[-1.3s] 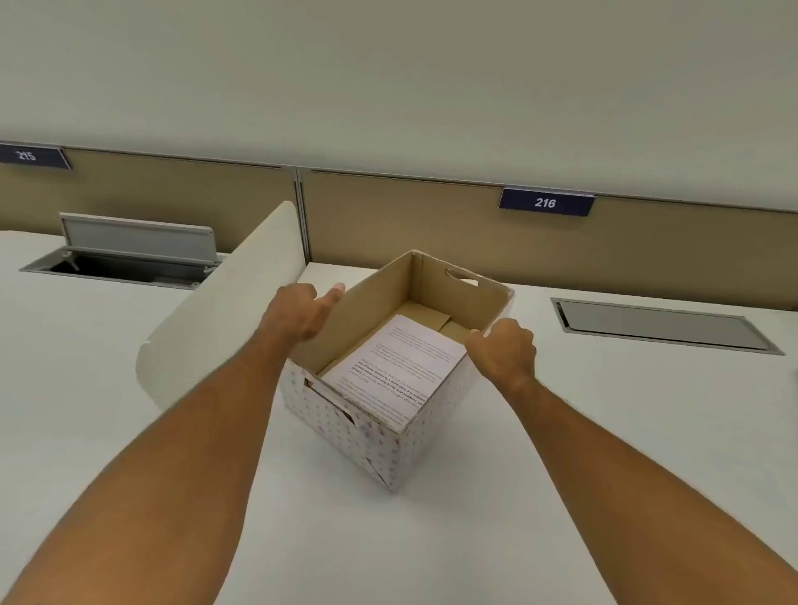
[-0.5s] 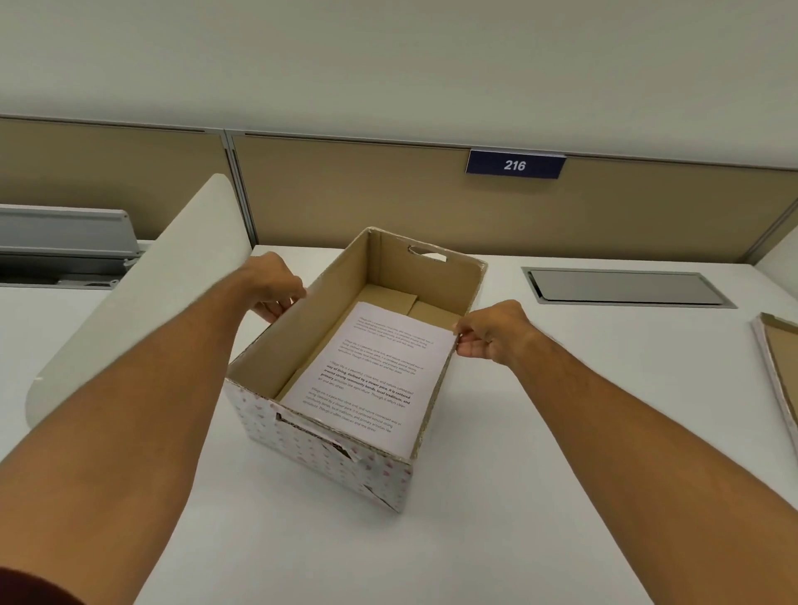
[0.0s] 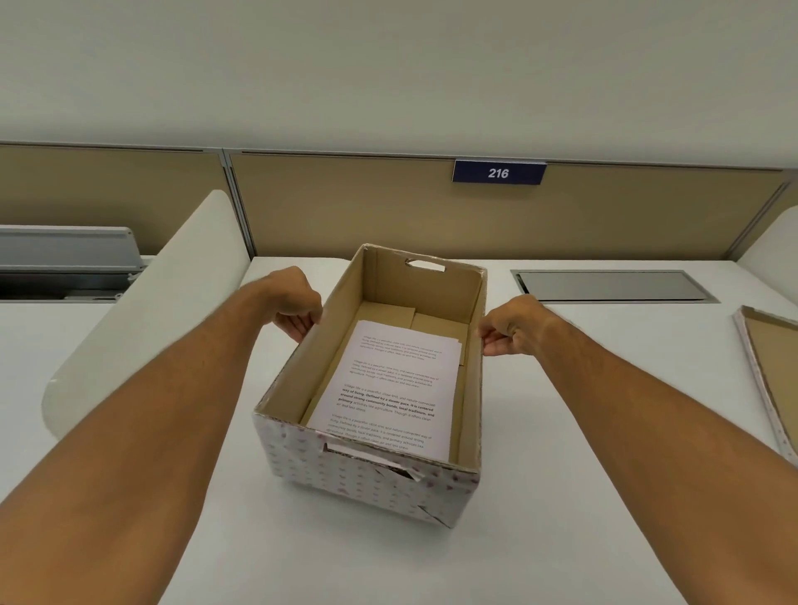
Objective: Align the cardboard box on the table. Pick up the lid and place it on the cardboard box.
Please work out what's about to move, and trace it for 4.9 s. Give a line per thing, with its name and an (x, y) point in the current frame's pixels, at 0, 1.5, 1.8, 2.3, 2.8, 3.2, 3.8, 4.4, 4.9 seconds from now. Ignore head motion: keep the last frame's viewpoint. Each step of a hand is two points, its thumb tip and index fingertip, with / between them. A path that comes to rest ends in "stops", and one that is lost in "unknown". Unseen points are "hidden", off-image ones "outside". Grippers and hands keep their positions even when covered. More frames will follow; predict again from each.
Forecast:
patterned cardboard box: (380, 384) (629, 411) (625, 406) stops
heart-patterned box lid: (773, 377) (773, 377) (773, 377) (773, 377) (773, 377) (773, 377) (797, 421) outside outside
left hand: (315, 321)/(313, 324) (532, 374)/(535, 382) (542, 349)/(512, 356) (759, 359)/(702, 291) outside/(785, 317) (794, 385)/(742, 334) (754, 377)/(700, 337) (786, 354)/(731, 336) outside/(780, 354)
right hand: (486, 334)/(485, 334) (671, 342)/(674, 342) (684, 325)/(695, 337) (794, 359)/outside outside outside (759, 367)/(764, 365) outside outside

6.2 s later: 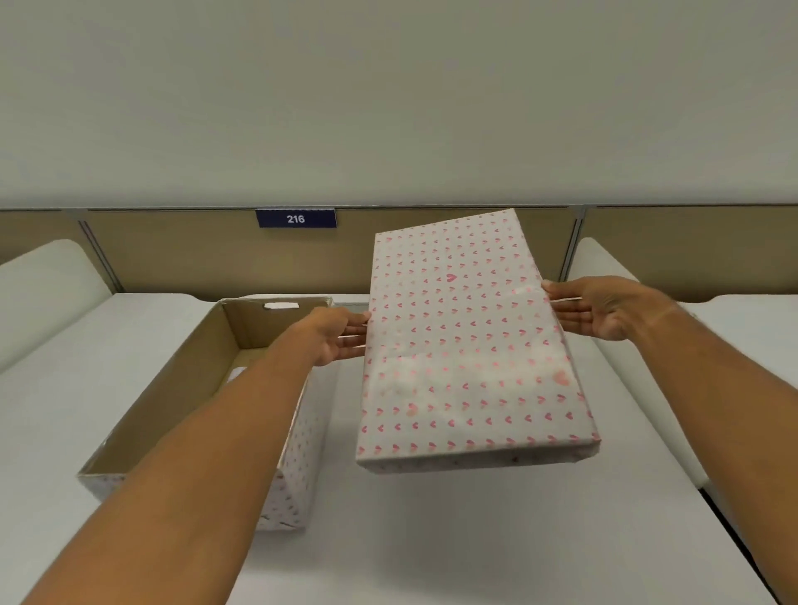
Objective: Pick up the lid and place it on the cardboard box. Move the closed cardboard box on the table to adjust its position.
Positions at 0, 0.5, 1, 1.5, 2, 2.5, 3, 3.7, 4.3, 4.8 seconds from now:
patterned cardboard box: (212, 405) (212, 405) (212, 405) (212, 405) (212, 405) (212, 405) (212, 405) (204, 503) (205, 499) (149, 478)
heart-patterned box lid: (464, 339) (318, 346) (223, 368) (227, 380) (226, 379) (229, 381) (220, 379) (218, 378) (214, 372) (146, 354)
left hand: (368, 319)/(370, 324) (233, 318)/(235, 324) (158, 335)/(157, 346) (165, 349)/(165, 359) (164, 353)/(166, 361) (167, 361)/(168, 366) (160, 368)/(155, 373) (166, 365)/(162, 369) (152, 358)/(156, 360) (77, 349)/(84, 349)
right hand: (535, 289)/(538, 299) (402, 296)/(410, 303) (310, 332)/(328, 341) (304, 347)/(321, 356) (302, 347)/(317, 354) (302, 351)/(316, 357) (301, 359)/(317, 362) (292, 357)/(308, 359) (292, 347)/(305, 349) (227, 326)/(240, 328)

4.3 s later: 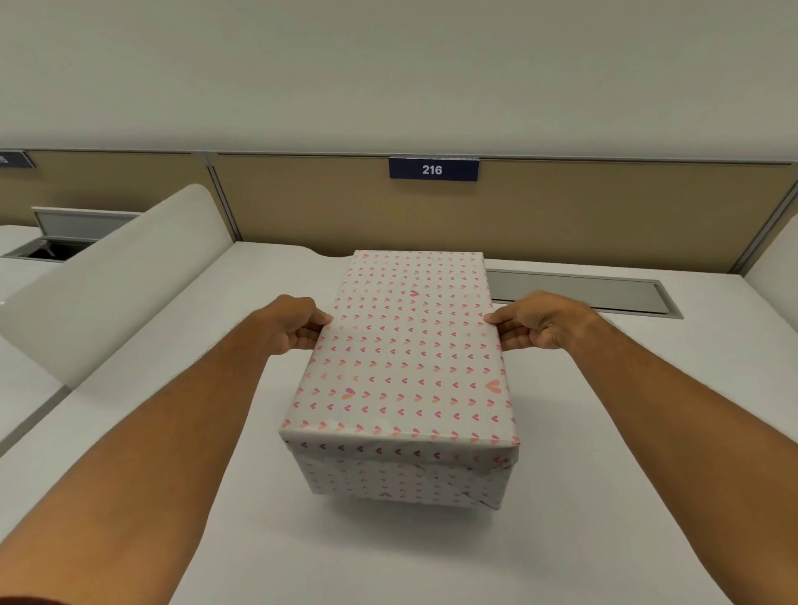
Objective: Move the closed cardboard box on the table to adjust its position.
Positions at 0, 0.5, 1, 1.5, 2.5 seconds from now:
patterned cardboard box: (401, 480) (336, 448) (200, 377) (173, 336) (173, 324)
heart-patterned box lid: (407, 347) (341, 322) (236, 284) (213, 261) (210, 255)
left hand: (330, 322)/(329, 324) (256, 306)/(259, 306) (174, 267)/(179, 269) (163, 241)/(167, 247) (157, 221)/(167, 243)
right hand: (483, 324)/(489, 327) (408, 294)/(414, 297) (293, 268)/(305, 271) (259, 246)/(270, 249) (254, 237)/(266, 241)

